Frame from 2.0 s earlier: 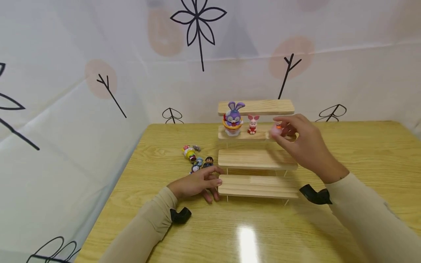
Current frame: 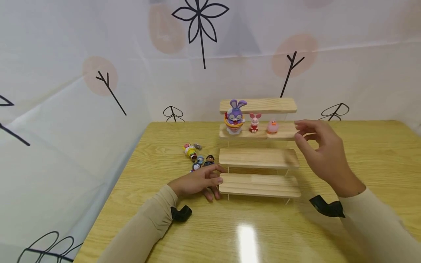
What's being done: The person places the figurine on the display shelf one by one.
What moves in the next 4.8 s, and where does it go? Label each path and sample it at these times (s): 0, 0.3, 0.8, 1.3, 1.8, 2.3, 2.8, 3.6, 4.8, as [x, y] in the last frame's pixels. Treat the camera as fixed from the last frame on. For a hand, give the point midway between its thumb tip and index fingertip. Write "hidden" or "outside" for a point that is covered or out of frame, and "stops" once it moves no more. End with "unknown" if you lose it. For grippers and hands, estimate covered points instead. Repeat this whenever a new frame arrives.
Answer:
blue cat figurine with horned hat: hidden hidden [326, 170] [326, 170] [326, 170] [326, 169] [326, 170] [325, 168] [319, 159]
right hand: [303, 130] [311, 136] [329, 146] [338, 156] [334, 163] [330, 167] [330, 167] [328, 166] [324, 156]

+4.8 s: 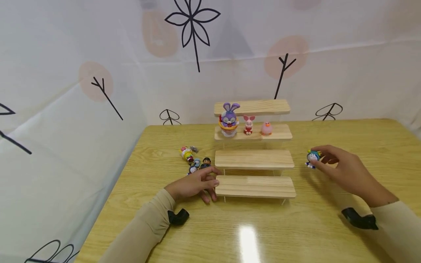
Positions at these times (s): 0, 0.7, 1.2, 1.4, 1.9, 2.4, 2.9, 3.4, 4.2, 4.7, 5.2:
blue cat figurine with horned hat: [313, 159] [312, 152] [308, 149] [304, 144] [293, 128] [286, 127] stops
right hand: [318, 155] [319, 151] [316, 148] [312, 143] [302, 127] [295, 124] [293, 125] [307, 127] [338, 151] [338, 167] [337, 173]

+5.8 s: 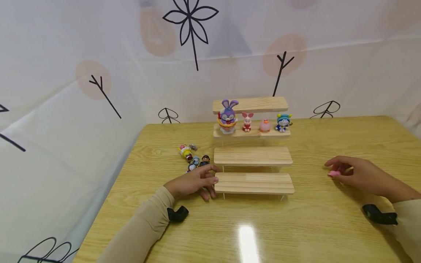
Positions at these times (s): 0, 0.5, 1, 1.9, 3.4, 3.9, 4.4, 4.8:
tiny pink figurine: [334, 173] [332, 172] [329, 170] [326, 165] [311, 159] [302, 156] [289, 150] [284, 152]
right hand: [334, 172] [333, 171] [332, 170] [331, 165] [315, 159] [307, 158] [294, 151] [290, 153]

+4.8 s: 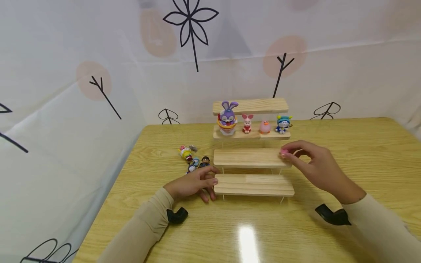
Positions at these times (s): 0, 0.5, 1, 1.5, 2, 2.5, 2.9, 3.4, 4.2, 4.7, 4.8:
left hand: [226, 178] [226, 178] [226, 178] [226, 178] [226, 178] [226, 178] [226, 178] [226, 178] [207, 152] [201, 140] [201, 141]
right hand: [290, 154] [289, 155] [290, 155] [306, 156] [300, 171] [293, 180] stops

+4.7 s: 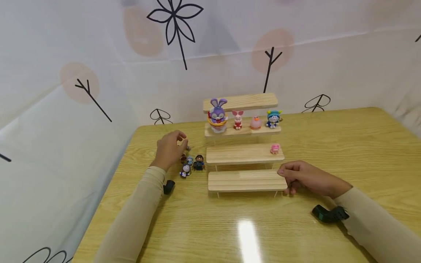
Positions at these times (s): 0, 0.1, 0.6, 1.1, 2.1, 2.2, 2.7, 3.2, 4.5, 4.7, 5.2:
tiny gray figurine: [187, 148] [187, 148] [187, 148] [189, 148] [190, 146] [189, 145] [194, 146] [219, 153] [258, 149] stops
left hand: [193, 140] [193, 140] [192, 143] [193, 145] [193, 145] [194, 145] [200, 147] [225, 153] [266, 150] stops

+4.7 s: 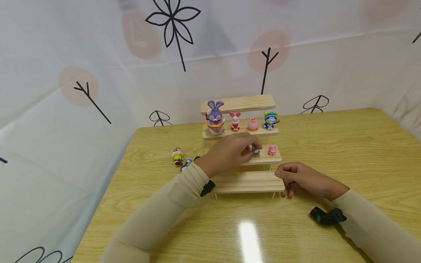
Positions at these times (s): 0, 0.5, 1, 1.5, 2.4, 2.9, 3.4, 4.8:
left hand: [264, 151] [264, 152] [267, 154] [268, 153] [267, 151] [267, 152] [250, 147] [201, 152]

